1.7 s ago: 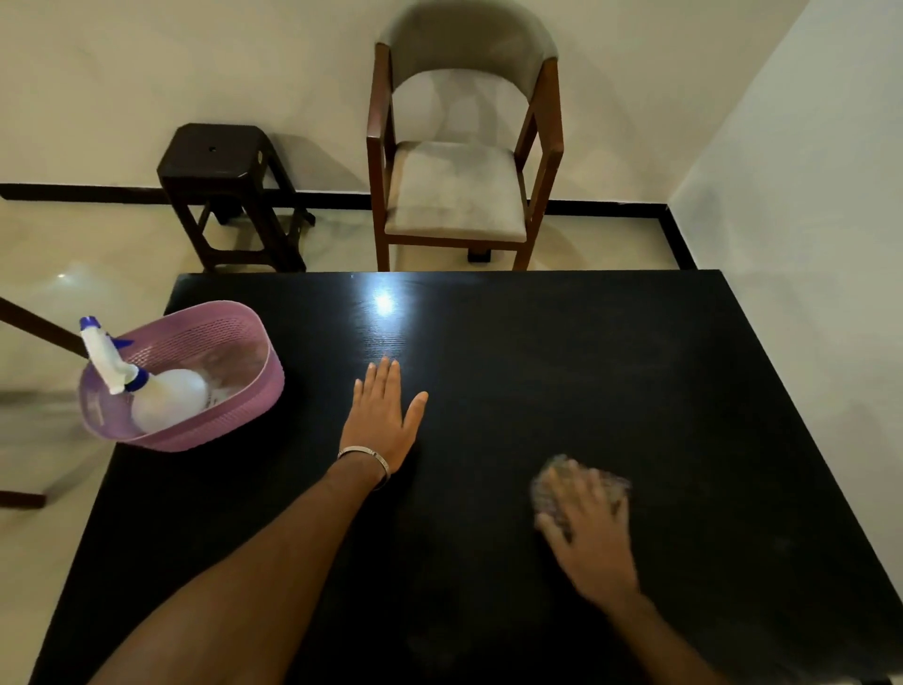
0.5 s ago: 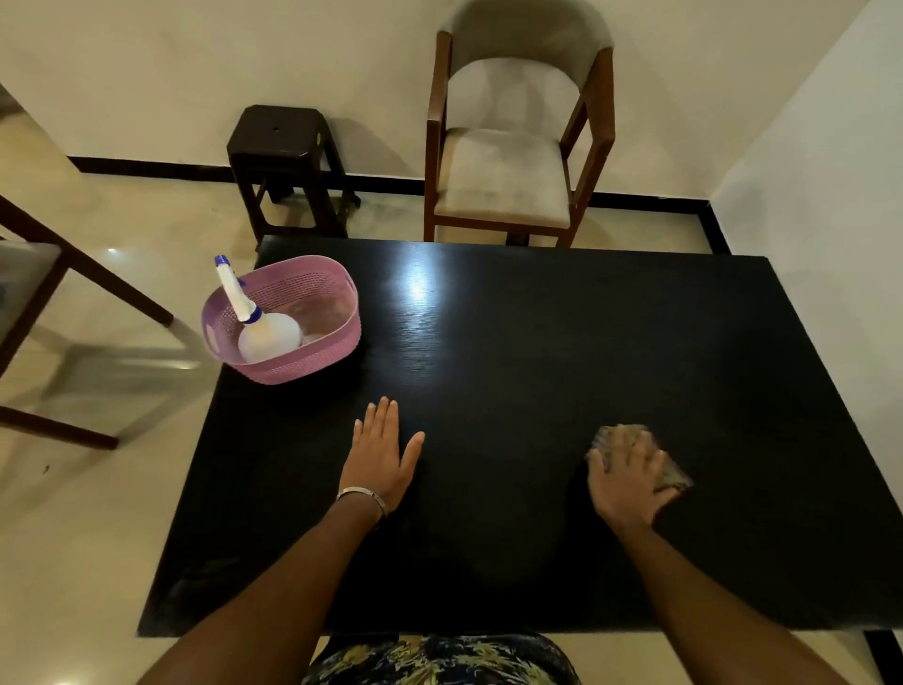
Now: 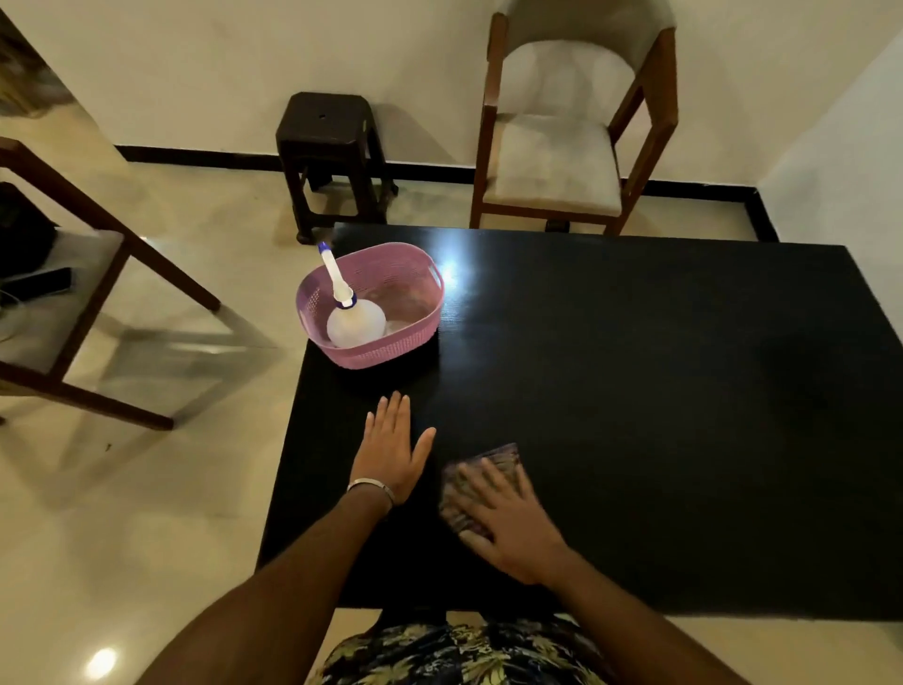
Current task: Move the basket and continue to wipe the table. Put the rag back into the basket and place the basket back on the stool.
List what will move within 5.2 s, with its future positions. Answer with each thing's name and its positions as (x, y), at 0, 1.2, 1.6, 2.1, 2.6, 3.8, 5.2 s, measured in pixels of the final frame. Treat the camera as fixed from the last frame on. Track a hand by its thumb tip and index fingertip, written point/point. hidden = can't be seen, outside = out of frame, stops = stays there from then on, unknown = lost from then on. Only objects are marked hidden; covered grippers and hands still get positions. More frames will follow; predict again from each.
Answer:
checkered rag: (480, 489) (465, 487) (460, 490) (460, 448) (409, 250) (388, 288) (386, 299)
left hand: (428, 427)/(402, 394) (435, 468)/(419, 460) (432, 482)/(436, 476) (442, 446)/(442, 447) (396, 260)/(403, 253) (387, 311)/(399, 300) (331, 330)/(325, 326)
right hand: (465, 530)/(451, 484) (473, 482)/(507, 476) (461, 491)/(474, 481) (472, 447)/(473, 426) (434, 248)/(432, 260) (433, 272)/(428, 279) (419, 286)/(411, 278)

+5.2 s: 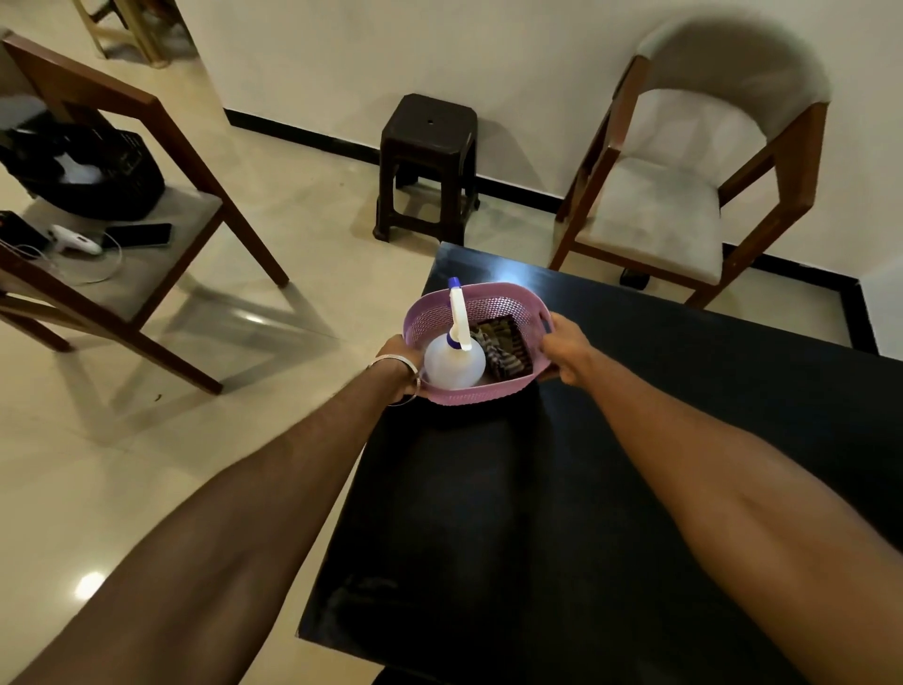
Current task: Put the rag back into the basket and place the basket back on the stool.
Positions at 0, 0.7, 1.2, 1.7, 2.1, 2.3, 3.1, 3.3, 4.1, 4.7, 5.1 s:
checkered rag: (502, 347) (492, 410) (384, 402) (264, 300) (272, 225) (296, 173) (389, 35) (406, 23) (442, 71) (442, 91) (441, 93)
pink plastic basket: (477, 343) (457, 390) (369, 378) (270, 293) (273, 225) (295, 177) (381, 43) (398, 30) (433, 78) (432, 96) (431, 97)
white spray bottle with blue nozzle: (456, 349) (427, 393) (329, 377) (230, 283) (241, 214) (266, 165) (362, 35) (382, 23) (421, 77) (421, 96) (419, 98)
left hand: (435, 364)/(426, 357) (386, 419)/(394, 403) (282, 397)/(294, 387) (187, 290)/(200, 287) (199, 219)/(213, 218) (226, 167)/(243, 170) (337, 35)/(348, 34) (359, 23)/(367, 26) (409, 68)/(406, 74) (408, 86)/(408, 92) (407, 90)/(405, 97)
right hand: (533, 337)/(524, 326) (535, 401)/(519, 377) (439, 403)/(428, 370) (323, 313)/(324, 285) (317, 234)/(333, 217) (336, 183)/(344, 173) (414, 51)/(416, 41) (429, 38)/(431, 33) (455, 79)/(461, 80) (455, 99)/(459, 99) (452, 98)/(458, 101)

